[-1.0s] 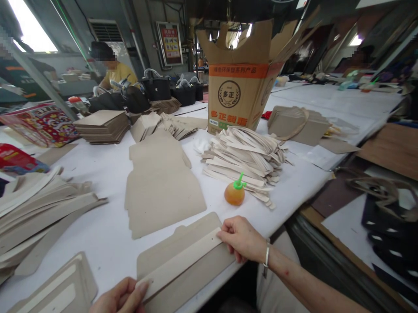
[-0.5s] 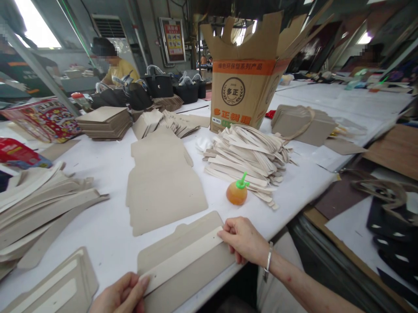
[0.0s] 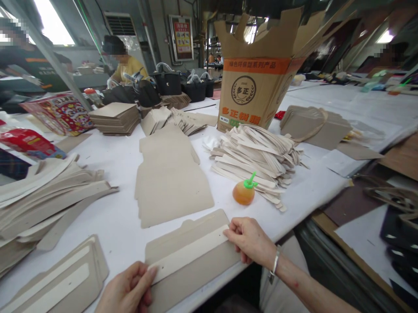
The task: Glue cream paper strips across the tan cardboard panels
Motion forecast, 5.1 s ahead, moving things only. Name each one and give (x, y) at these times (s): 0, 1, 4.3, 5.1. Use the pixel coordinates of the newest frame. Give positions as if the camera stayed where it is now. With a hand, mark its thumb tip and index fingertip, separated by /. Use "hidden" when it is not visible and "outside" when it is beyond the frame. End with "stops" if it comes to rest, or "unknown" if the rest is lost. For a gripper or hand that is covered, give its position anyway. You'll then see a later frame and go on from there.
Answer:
narrow cream paper strip: hidden hidden (276, 162) (321, 160)
left hand: (161, 263)/(152, 285) (156, 265)/(151, 280) (151, 296)/(184, 263) (154, 297)/(185, 264)
right hand: (226, 231)/(233, 239) (222, 232)/(235, 243) (285, 175)/(280, 177) (327, 195)/(326, 179)

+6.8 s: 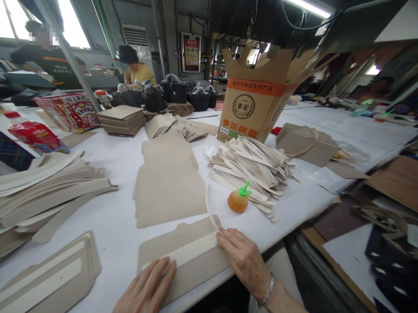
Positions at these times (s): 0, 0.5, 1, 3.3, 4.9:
narrow cream paper strip: (210, 211) (210, 211) (210, 214) (187, 271) (181, 252)
right hand: (228, 244)/(215, 237) (229, 246)/(216, 238) (228, 248)/(215, 239) (230, 257)/(223, 250) (217, 224)/(225, 231)

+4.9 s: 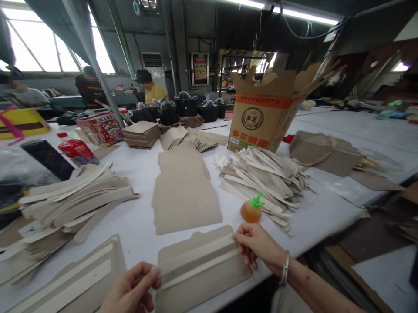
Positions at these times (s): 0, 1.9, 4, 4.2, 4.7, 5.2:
narrow cream paper strip: (197, 259) (193, 242) (194, 243) (195, 242) (192, 244) (197, 245)
left hand: (162, 262)/(157, 280) (166, 248)/(157, 268) (166, 252)/(159, 263) (164, 257)/(176, 241) (163, 268)/(187, 253) (150, 275)/(149, 258)
right hand: (230, 234)/(239, 242) (226, 227)/(232, 233) (228, 228)/(230, 228) (230, 228)/(214, 217) (220, 243)/(205, 239) (243, 245)/(239, 233)

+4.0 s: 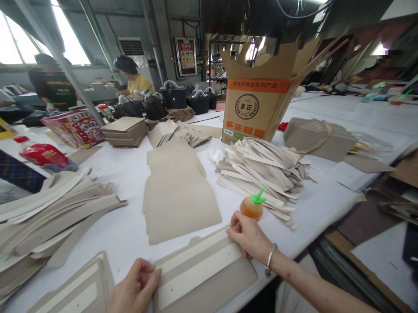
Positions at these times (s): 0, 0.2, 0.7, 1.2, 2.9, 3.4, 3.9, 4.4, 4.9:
wide cream paper strip: (199, 273) (199, 273) (199, 273) (199, 273) (193, 271) (171, 292) outside outside outside
narrow cream paper strip: (193, 251) (193, 250) (190, 254) (195, 255) (192, 257) (176, 270) (72, 301) outside outside
tan cardboard panel: (202, 274) (202, 274) (202, 274) (202, 274) (193, 260) (177, 273) outside outside outside
left hand: (161, 267)/(153, 279) (158, 274)/(172, 252) (157, 287)/(185, 265) (141, 303)/(141, 277) (163, 295)/(159, 290) outside outside outside outside
right hand: (229, 230)/(231, 230) (230, 230)/(213, 220) (220, 248)/(204, 246) (246, 248)/(240, 233) unknown

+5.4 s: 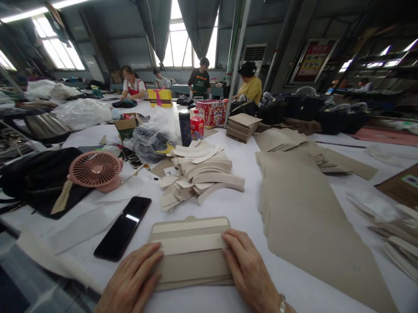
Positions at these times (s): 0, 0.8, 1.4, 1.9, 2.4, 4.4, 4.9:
tan cardboard panel: (323, 254) (323, 254) (323, 254) (323, 254) (323, 254) (354, 303) outside
left hand: (155, 281)/(163, 254) (154, 275)/(163, 253) (151, 275)/(163, 254) stops
right hand: (229, 250)/(220, 238) (226, 252)/(219, 240) (228, 256)/(216, 242) (227, 256)/(216, 241) (226, 257)/(215, 242) outside outside

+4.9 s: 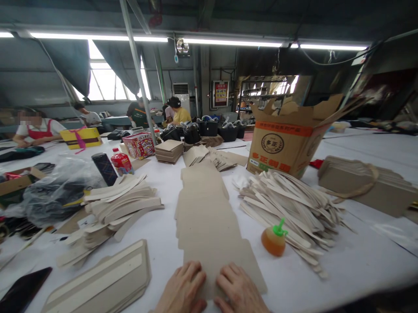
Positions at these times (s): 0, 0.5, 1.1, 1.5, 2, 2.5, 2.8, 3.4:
tan cardboard panel: (221, 270) (212, 250) (212, 250) (212, 250) (212, 250) (212, 250) (219, 265) (220, 272)
fanned stack of tan cardboard panels: (206, 204) (207, 212) (205, 206) (203, 197) (200, 186) (199, 188) (201, 191) (201, 191)
left hand: (201, 306)/(208, 283) (192, 244)/(191, 235) (187, 227)/(187, 210) (192, 210)/(188, 197) (190, 191)/(186, 181) (193, 211)/(191, 197) (194, 251)/(195, 234) (189, 281)/(185, 259)
right hand: (219, 300)/(218, 289) (228, 233)/(226, 225) (228, 220)/(229, 205) (217, 207)/(218, 193) (211, 187)/(212, 175) (215, 201)/(213, 189) (231, 234)/(231, 225) (251, 280)/(245, 256)

